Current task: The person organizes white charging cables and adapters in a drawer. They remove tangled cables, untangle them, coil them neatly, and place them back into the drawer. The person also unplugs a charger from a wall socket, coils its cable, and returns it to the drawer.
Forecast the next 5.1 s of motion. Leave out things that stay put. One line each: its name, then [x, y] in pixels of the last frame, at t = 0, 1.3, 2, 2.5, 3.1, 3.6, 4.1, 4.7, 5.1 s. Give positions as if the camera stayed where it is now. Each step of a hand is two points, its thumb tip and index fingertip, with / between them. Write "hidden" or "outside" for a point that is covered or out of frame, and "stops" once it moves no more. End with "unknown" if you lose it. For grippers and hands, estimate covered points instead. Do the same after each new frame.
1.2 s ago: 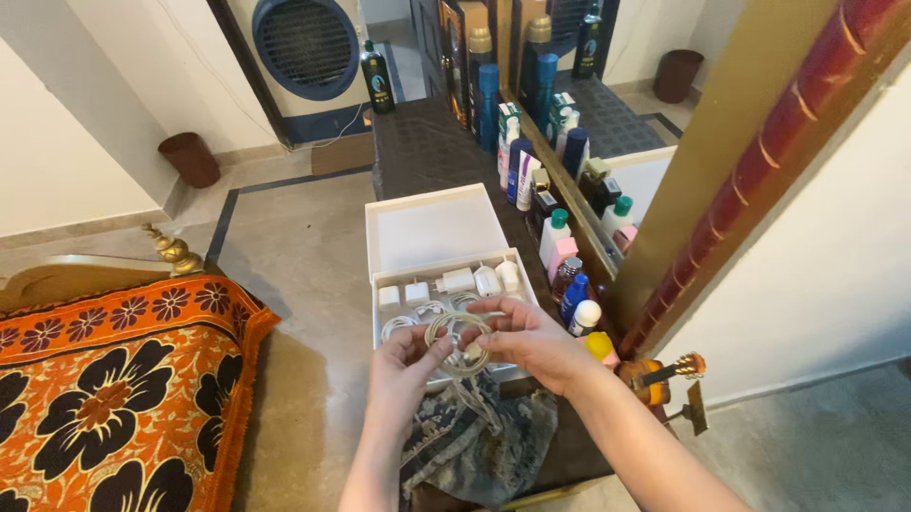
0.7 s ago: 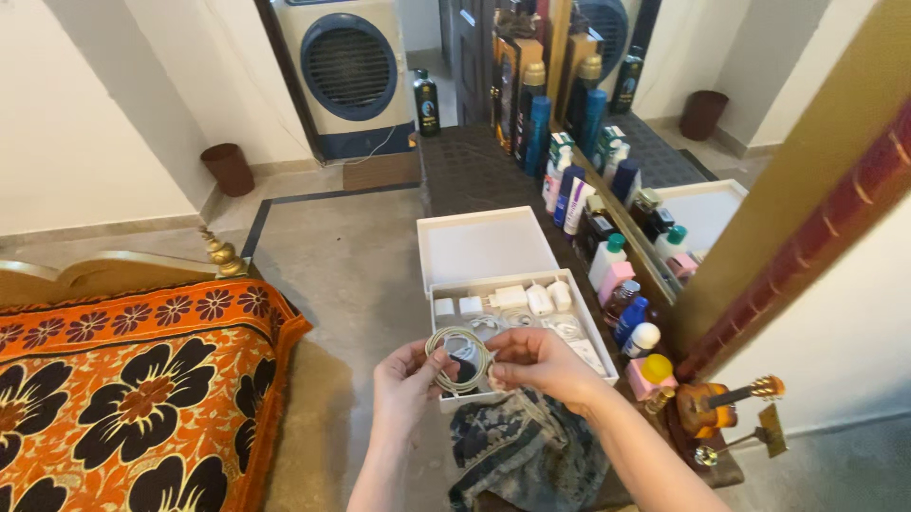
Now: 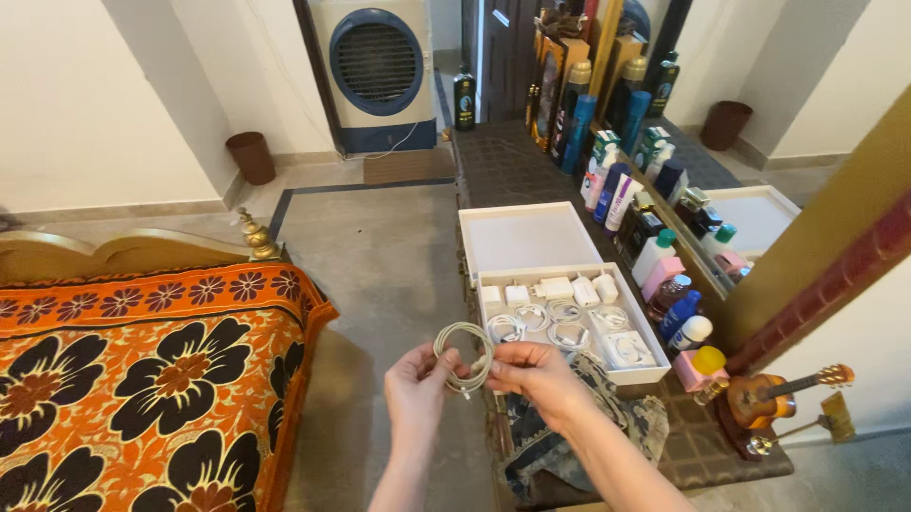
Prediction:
coiled off-white charging cable: [464, 356] [452, 348] [497, 358] [537, 317] [530, 336] [537, 339] [539, 336] [535, 329] [535, 329]
left hand: [452, 349]/[451, 342] [443, 333]/[433, 325] [482, 353]/[477, 349] [524, 316]/[517, 316] [517, 341]/[515, 324] [528, 345]/[519, 327] [545, 351]/[524, 321] [529, 340]/[528, 308] [530, 368]/[532, 340]
right hand: [497, 364]/[488, 356] [472, 359]/[471, 366] [523, 362]/[513, 356] [559, 315]/[557, 310] [544, 340]/[546, 338] [552, 335]/[555, 329] [559, 335]/[559, 324] [578, 390]/[571, 371] [557, 456]/[548, 398]

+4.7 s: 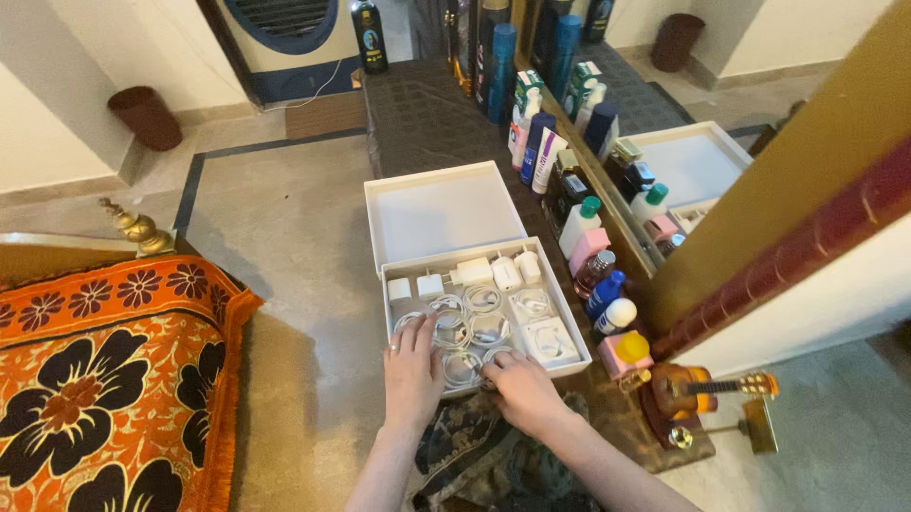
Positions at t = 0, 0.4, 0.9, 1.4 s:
dark patterned cloth: [491, 444] [506, 440] [500, 484] [514, 485]
left hand: [435, 351]/[429, 314] [430, 394]/[429, 361] [419, 481]/[432, 427] [406, 464]/[428, 428]
right hand: [497, 399]/[488, 378] [475, 476]/[464, 412] [470, 481]/[475, 439] [586, 442]/[582, 415]

